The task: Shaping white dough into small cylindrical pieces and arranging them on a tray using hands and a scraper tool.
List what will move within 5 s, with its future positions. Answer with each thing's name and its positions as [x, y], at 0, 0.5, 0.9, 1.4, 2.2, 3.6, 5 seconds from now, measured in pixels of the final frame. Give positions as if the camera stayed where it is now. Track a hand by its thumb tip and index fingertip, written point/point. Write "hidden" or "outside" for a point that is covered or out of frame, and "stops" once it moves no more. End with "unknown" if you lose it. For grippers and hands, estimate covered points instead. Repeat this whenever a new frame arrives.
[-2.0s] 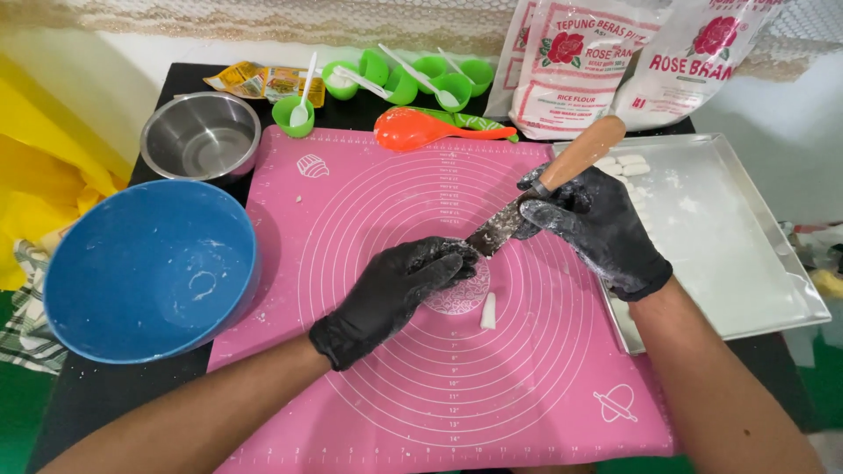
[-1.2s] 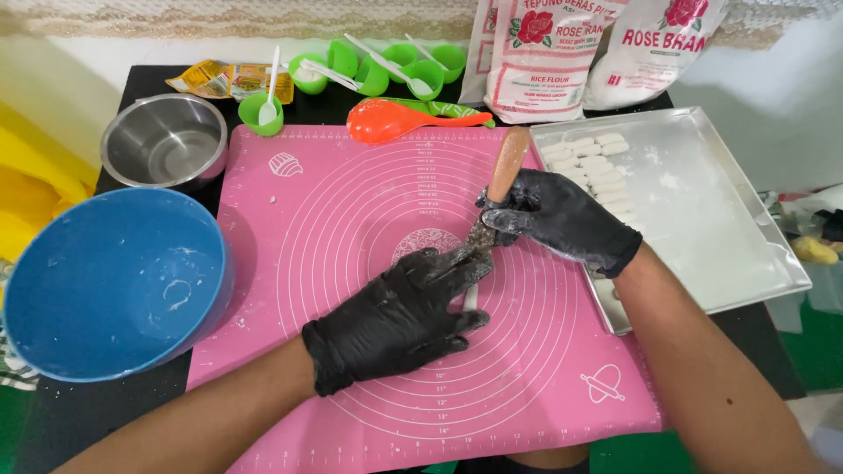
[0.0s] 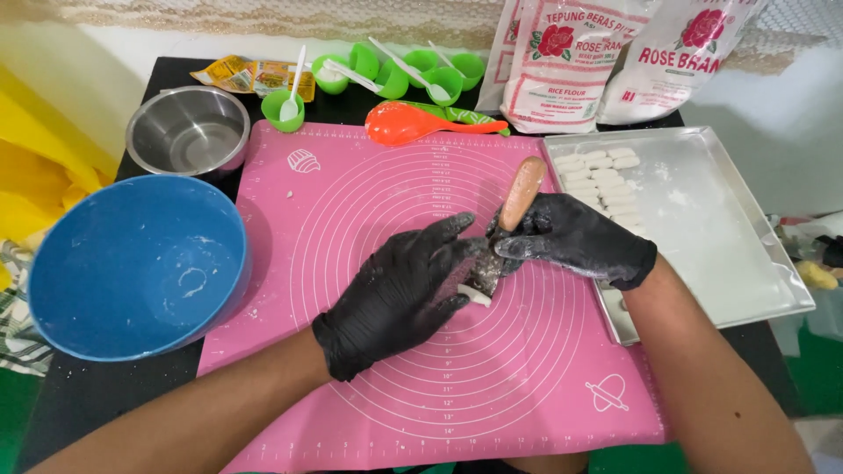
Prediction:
metal scraper with wooden handle: [504, 230] [516, 205] [513, 207] [507, 214] [515, 209] [514, 205] [515, 197]
small white dough cylinder: [474, 295] [462, 265] [454, 263] [451, 272] hidden [433, 235] [448, 259]
left hand: [469, 298]/[473, 241] [464, 262]/[462, 238] [459, 260]/[462, 242] [455, 268]/[451, 250] [449, 271]/[449, 248] [442, 236]/[443, 224] [462, 261]/[463, 234]
right hand: [499, 251]/[492, 243] [505, 225]/[503, 199] [502, 227]/[499, 197] [496, 235]/[495, 202] [503, 230]/[504, 199] [522, 210]/[524, 183] [475, 268]/[477, 249]

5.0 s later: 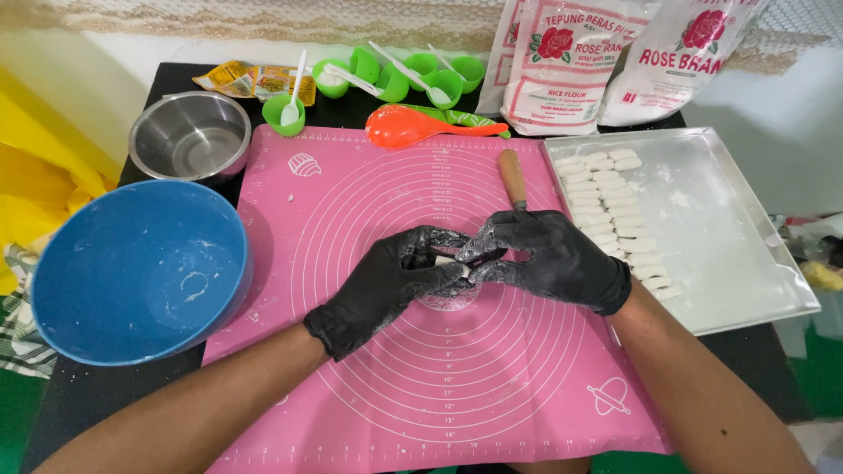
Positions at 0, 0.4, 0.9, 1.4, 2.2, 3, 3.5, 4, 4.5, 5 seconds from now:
small white dough cylinder: [452, 265] [448, 263] [456, 259] [459, 254] [468, 260] [475, 265] [455, 239] stops
left hand: [466, 267]/[466, 239] [461, 268]/[462, 240] [461, 257]/[462, 229] [455, 250]/[458, 224] [459, 254]/[472, 218] [462, 265]/[473, 227] [445, 240]/[454, 215] [456, 254]/[458, 231] [461, 258]/[463, 240] [459, 254]/[456, 219]
right hand: [479, 273]/[480, 255] [472, 271]/[474, 262] [472, 273]/[476, 247] [474, 272]/[478, 246] [471, 276]/[475, 245] [461, 288]/[470, 253] [480, 259]/[479, 228] [473, 249]/[475, 233] [477, 257]/[479, 241] [474, 261]/[474, 232]

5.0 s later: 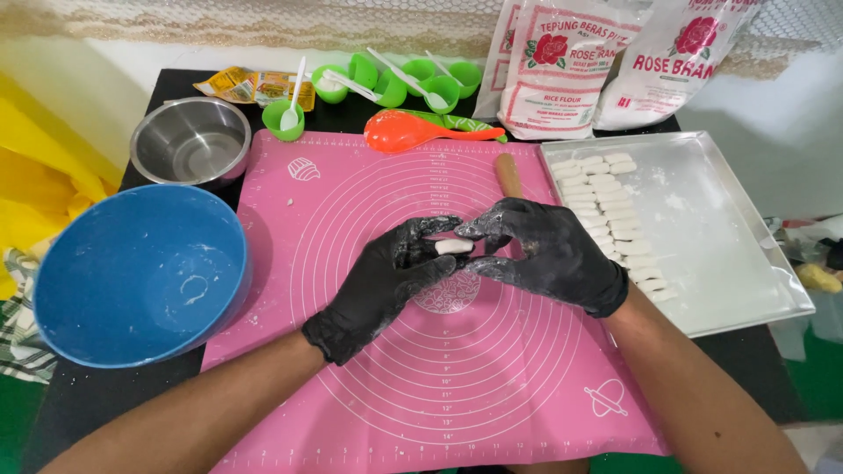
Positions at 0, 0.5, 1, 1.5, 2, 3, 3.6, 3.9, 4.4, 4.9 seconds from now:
small white dough cylinder: [454, 246] [462, 249] [465, 253] [470, 259] [473, 259] [449, 235] [444, 238] [445, 234] [447, 238] [443, 233]
left hand: [456, 256]/[453, 222] [451, 253]/[457, 216] [463, 258]/[469, 225] [459, 266]/[467, 229] [460, 268]/[473, 227] [440, 240]/[449, 210] [447, 241]/[448, 222] [442, 240]/[446, 219] [442, 245]/[446, 213] [445, 242]/[449, 211]
right hand: [471, 263]/[470, 235] [467, 266]/[467, 232] [467, 268]/[469, 238] [465, 278]/[475, 248] [456, 283]/[468, 245] [477, 251]/[476, 221] [467, 254]/[467, 225] [471, 254]/[470, 226] stops

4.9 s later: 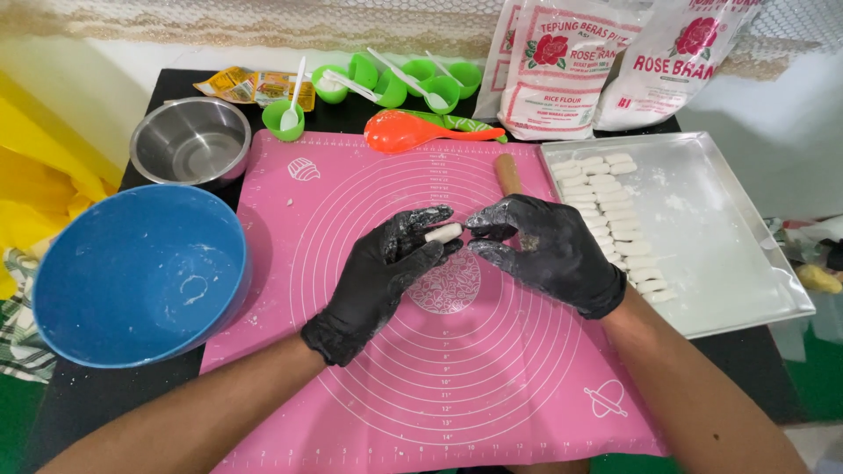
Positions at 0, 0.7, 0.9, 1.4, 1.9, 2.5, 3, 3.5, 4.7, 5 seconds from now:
small white dough cylinder: [444, 233] [446, 237] [446, 238] [461, 245] [471, 254] [477, 259] [478, 259] [473, 256] [465, 245] [467, 244]
left hand: [446, 242]/[450, 212] [445, 242]/[450, 219] [447, 243]/[449, 220] [454, 257]/[458, 211] [455, 256]/[474, 215] [439, 254]/[470, 221] [442, 255]/[469, 221] [433, 240]/[462, 214] [433, 248]/[457, 214] [437, 242]/[447, 213]
right hand: [472, 248]/[471, 222] [467, 251]/[470, 226] [470, 253]/[470, 229] [471, 256]/[472, 220] [466, 270]/[463, 231] [468, 277]/[477, 246] [466, 283]/[475, 247] [463, 280]/[467, 240] [475, 257]/[477, 232] [472, 254]/[473, 233]

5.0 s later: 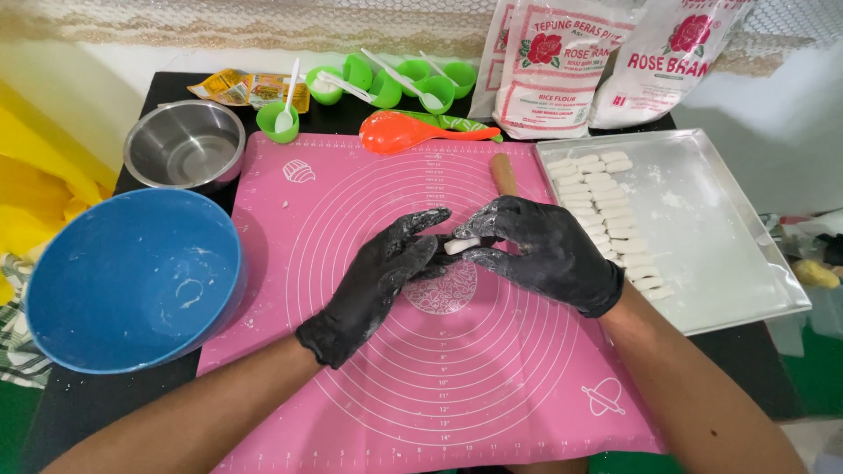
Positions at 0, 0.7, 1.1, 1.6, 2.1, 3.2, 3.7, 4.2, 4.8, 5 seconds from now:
small white dough cylinder: [462, 245] [559, 170] [635, 161] [625, 172] [623, 174] [620, 175] stops
left hand: [432, 243]/[442, 214] [439, 245]/[437, 221] [424, 246]/[432, 225] [425, 248]/[434, 229] stops
right hand: [467, 255]/[468, 234] [567, 173]/[570, 170] [639, 168]/[641, 151] [627, 184]/[627, 162] [629, 184]/[632, 166] [630, 183]/[625, 163] stops

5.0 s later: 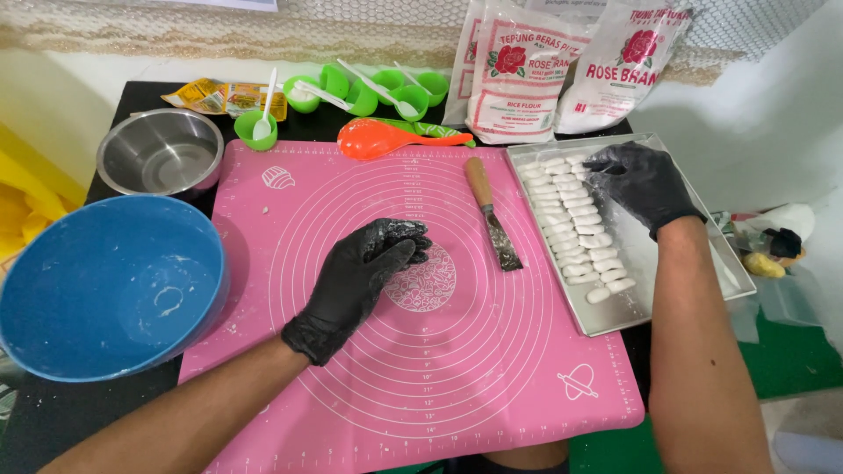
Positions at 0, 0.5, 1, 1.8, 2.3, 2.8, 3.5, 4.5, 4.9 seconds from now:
metal scraper with wooden handle: [489, 212] [489, 212] [489, 212] [489, 212] [489, 212] [487, 207] [481, 221] [448, 224] [454, 248]
left hand: [411, 246]/[419, 229] [411, 245]/[419, 228] [423, 242]/[425, 231] [420, 240]/[424, 229] [422, 240]/[424, 228] [424, 240]/[425, 230] [427, 237]/[426, 222] [404, 228]/[400, 212] [438, 261]/[436, 239]
right hand: [592, 180]/[589, 165] [588, 175]/[587, 161] [587, 170]/[587, 164] [574, 166]/[576, 152] [567, 170]/[574, 149] [485, 216]/[486, 194] [467, 230]/[468, 192] [473, 212]/[475, 171] [481, 238]/[472, 170]

